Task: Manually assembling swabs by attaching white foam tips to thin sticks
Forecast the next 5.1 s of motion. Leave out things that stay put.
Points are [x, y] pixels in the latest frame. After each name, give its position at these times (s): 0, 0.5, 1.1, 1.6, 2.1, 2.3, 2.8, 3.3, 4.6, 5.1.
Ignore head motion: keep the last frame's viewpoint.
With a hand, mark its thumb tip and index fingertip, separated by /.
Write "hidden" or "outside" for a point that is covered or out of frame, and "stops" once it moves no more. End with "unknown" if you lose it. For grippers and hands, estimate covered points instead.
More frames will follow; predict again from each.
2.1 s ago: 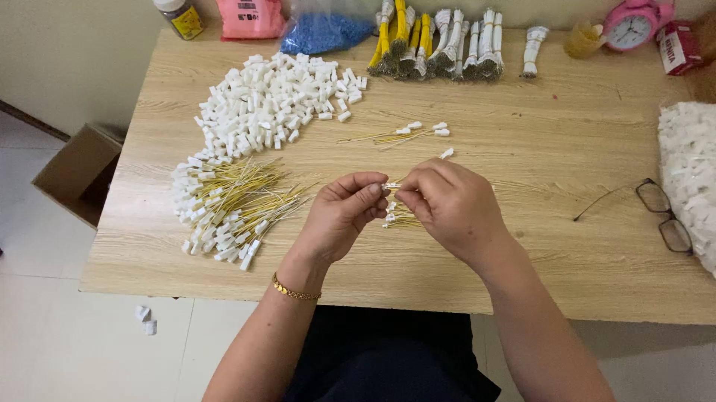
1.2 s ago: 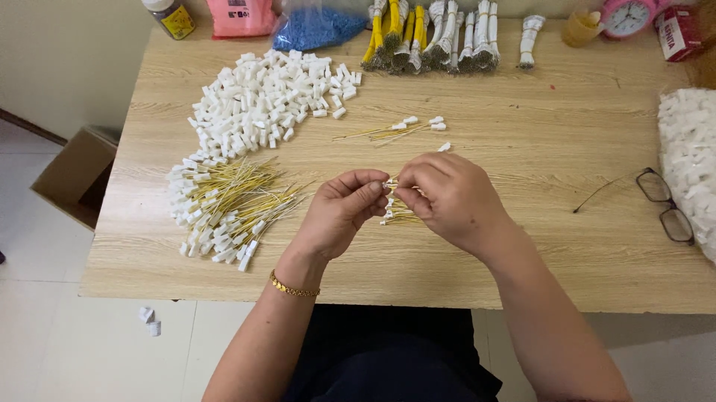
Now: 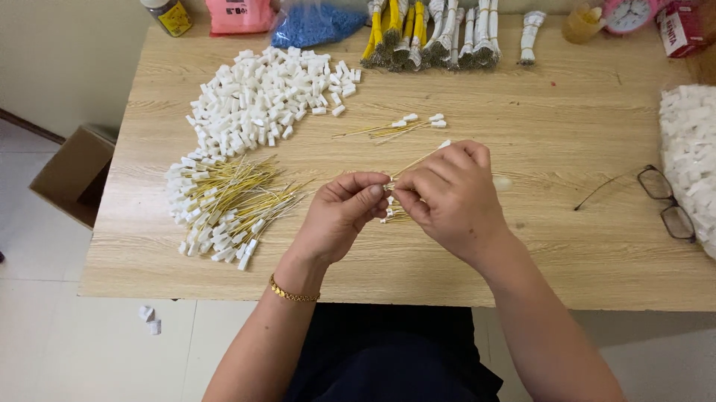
yellow and white wire with white tip: [420, 160] [420, 160] [420, 160] [427, 144] [419, 157] [419, 159] [418, 171] [427, 164] stops
yellow and white wire with white tip: [373, 130] [373, 130] [373, 130] [373, 130] [373, 130] [373, 130] [374, 131] [388, 121] [415, 173] [422, 161]
left hand: [378, 189]/[383, 179] [384, 170]/[387, 163] [385, 124]/[384, 121] [383, 121]/[387, 107] [404, 140]/[407, 138] [354, 128]/[369, 139] [367, 131]/[367, 124] [392, 116]/[391, 115] [370, 183]/[373, 185] [333, 180]/[330, 179]
right hand: [399, 182]/[403, 189] [397, 184]/[403, 182] [429, 161]/[428, 157] [450, 151]/[451, 146] [433, 161]/[431, 154] [445, 160]/[441, 157] [443, 162]/[441, 155] [432, 127]/[435, 112] [385, 177]/[384, 182] [397, 162]/[396, 163]

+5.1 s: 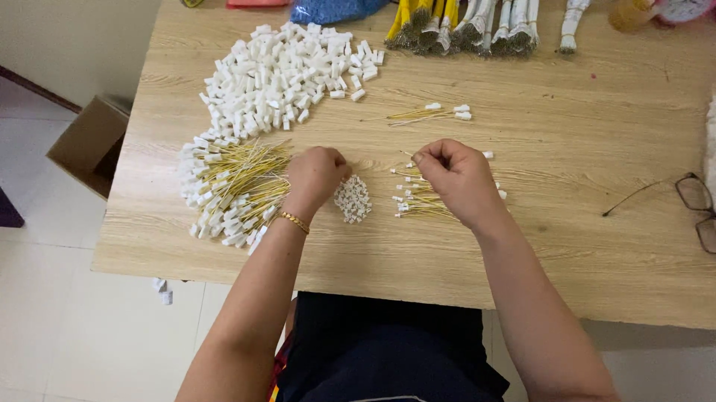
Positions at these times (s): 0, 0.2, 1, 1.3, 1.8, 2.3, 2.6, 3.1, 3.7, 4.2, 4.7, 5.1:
yellow and white wire with white tip: [445, 155] [445, 154] [450, 181] [451, 185] [448, 188] [452, 190] [449, 187] [452, 185] [451, 187] [451, 188] [459, 180] [454, 177]
small white connector: hidden hidden [397, 173] [402, 181] [401, 182] [409, 185] [399, 175] [403, 177] [404, 178] [406, 181] [415, 170] hidden
left hand: [349, 170]/[346, 167] [342, 167]/[344, 169] [396, 180]/[393, 168] [398, 182]/[399, 171] [394, 183]/[398, 173] [403, 187]/[407, 178] [392, 175]/[396, 166] [395, 176]/[399, 167] [398, 179]/[403, 170] [400, 181]/[404, 172] [401, 136]/[399, 123] [421, 109]/[417, 106]
right hand: [420, 158]/[419, 159] [422, 159]/[421, 159] [422, 184]/[422, 180] [424, 191]/[429, 191] [416, 190]/[418, 196] [416, 189]/[418, 195] [416, 194]/[406, 193] [420, 187]/[422, 186] [422, 185]/[428, 190] [420, 187]/[427, 193] [429, 178]/[433, 174] [427, 172]/[431, 165]

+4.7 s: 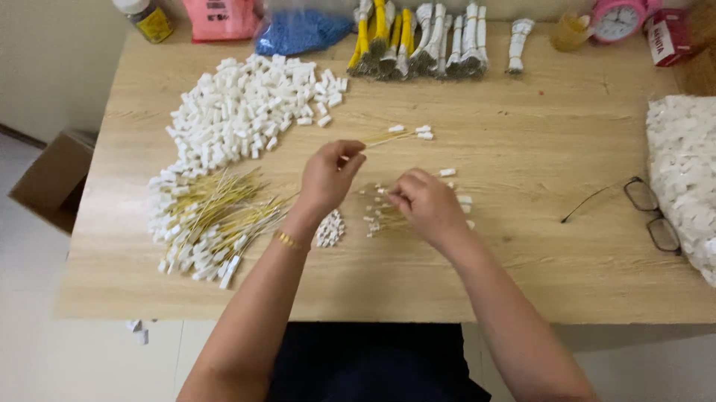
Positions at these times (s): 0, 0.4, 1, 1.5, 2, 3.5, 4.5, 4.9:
yellow and white wire with white tip: [377, 135] [378, 133] [396, 149] [397, 194] [389, 209] [408, 177] [405, 206] [401, 205]
left hand: [365, 159]/[362, 146] [386, 130]/[382, 127] [402, 162]/[404, 135] [343, 207]/[349, 205] [381, 216]/[388, 215] [314, 199]/[313, 200] [347, 182]/[359, 181] [348, 186]/[358, 184]
right hand: [394, 198]/[397, 194] [394, 191]/[398, 184] [413, 152]/[412, 139] [431, 196]/[428, 178] [405, 212]/[402, 193] [384, 179]/[383, 181] [374, 199]/[374, 199] [373, 202]/[377, 203]

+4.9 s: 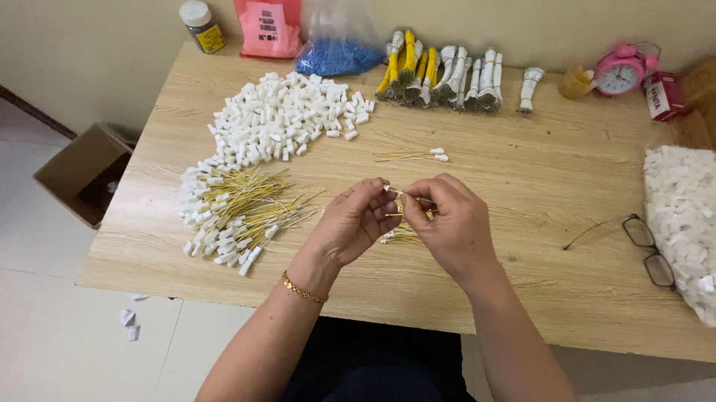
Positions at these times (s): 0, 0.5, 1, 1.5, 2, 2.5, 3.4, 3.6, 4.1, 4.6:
yellow and white wire with white tip: [427, 202] [431, 203] [444, 202] [438, 203] [435, 205] [439, 205] [438, 205] [431, 215] hidden hidden
yellow and white wire with white tip: [412, 156] [412, 156] [412, 156] [412, 156] [412, 156] [412, 156] [412, 156] [412, 156] [411, 159] [444, 164]
small white connector: [386, 188] [389, 187] [396, 191] [395, 192] [391, 189] [396, 190] [398, 203] [396, 207] hidden hidden
left hand: [380, 184]/[389, 184] [380, 184]/[387, 177] [388, 186]/[392, 182] [388, 190]/[395, 185] [385, 184]/[392, 181] [387, 186]/[395, 183] [384, 175]/[383, 168] [394, 164]/[390, 156] [386, 162]/[384, 160] [382, 141]/[382, 133]
right hand: [406, 194]/[409, 195] [407, 194]/[407, 200] [415, 193]/[412, 198] [410, 195]/[410, 197] [409, 200]/[405, 200] [414, 195]/[417, 202] [408, 209]/[413, 206] [402, 216]/[406, 211] [432, 167]/[437, 158] [473, 173]/[474, 164]

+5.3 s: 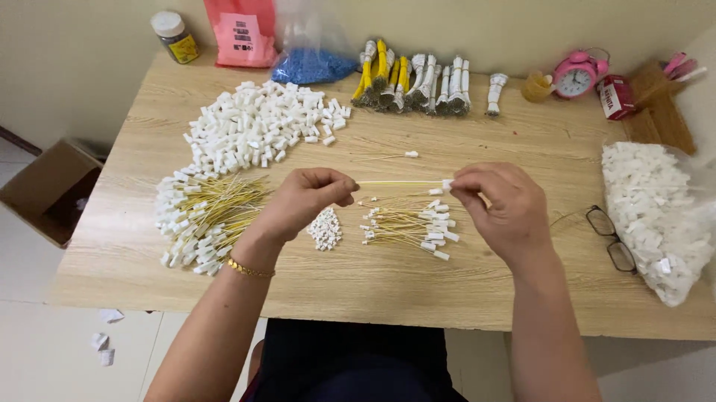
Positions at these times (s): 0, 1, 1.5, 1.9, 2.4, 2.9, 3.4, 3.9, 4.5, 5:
yellow and white wire with white tip: [403, 182] [410, 192] [408, 194] [413, 198] [410, 199] [409, 204] [414, 206] [422, 202] [414, 204] [413, 202]
left hand: [354, 186]/[356, 188] [315, 188]/[318, 183] [332, 204]/[326, 200] [321, 195]/[324, 191] [332, 200]/[330, 196] [360, 194]/[360, 188] [367, 198]/[376, 192] [369, 200]/[377, 191] [372, 198]/[375, 191] [367, 190]/[371, 186]
right hand: [454, 186]/[454, 188] [389, 188]/[390, 188] [391, 195]/[391, 196] [392, 197]/[392, 197] [389, 201]/[389, 200] [386, 206]/[388, 204] [387, 202]/[389, 207] [392, 200]/[394, 204] [385, 197]/[386, 200] [387, 201]/[382, 198]

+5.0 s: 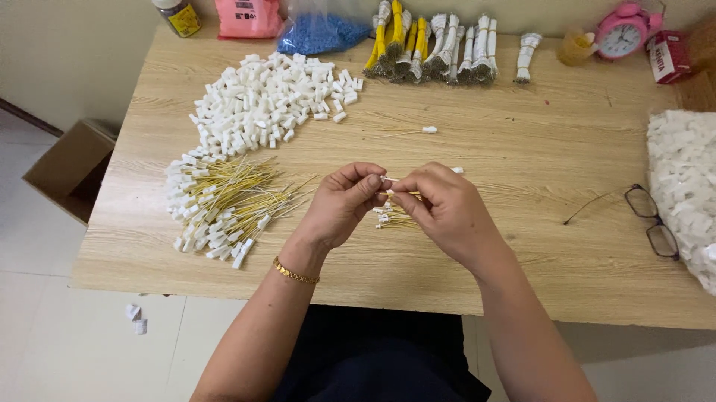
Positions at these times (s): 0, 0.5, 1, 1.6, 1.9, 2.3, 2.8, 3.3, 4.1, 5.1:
yellow and white wire with white tip: [427, 192] [441, 188] [443, 192] [421, 178] [417, 179] hidden hidden hidden hidden hidden
yellow and white wire with white tip: [402, 133] [402, 133] [402, 133] [402, 133] [398, 135] [406, 148] [410, 168] [415, 187] [420, 174] [424, 184]
left hand: [378, 178]/[382, 173] [383, 180]/[387, 175] [387, 182]/[391, 175] [390, 187]/[391, 184] [377, 185]/[379, 176] [398, 139]/[395, 114] [373, 177]/[377, 179] [375, 183]/[376, 187] [348, 202]/[342, 199] [369, 175]/[378, 164]
right hand: [398, 193]/[393, 191] [410, 188]/[412, 192] [409, 185]/[409, 192] [422, 151]/[424, 149] [421, 137]/[423, 128] [422, 147]/[423, 142] [441, 168]/[441, 164] [386, 181]/[385, 183] [394, 176]/[395, 174] [401, 184]/[402, 185]

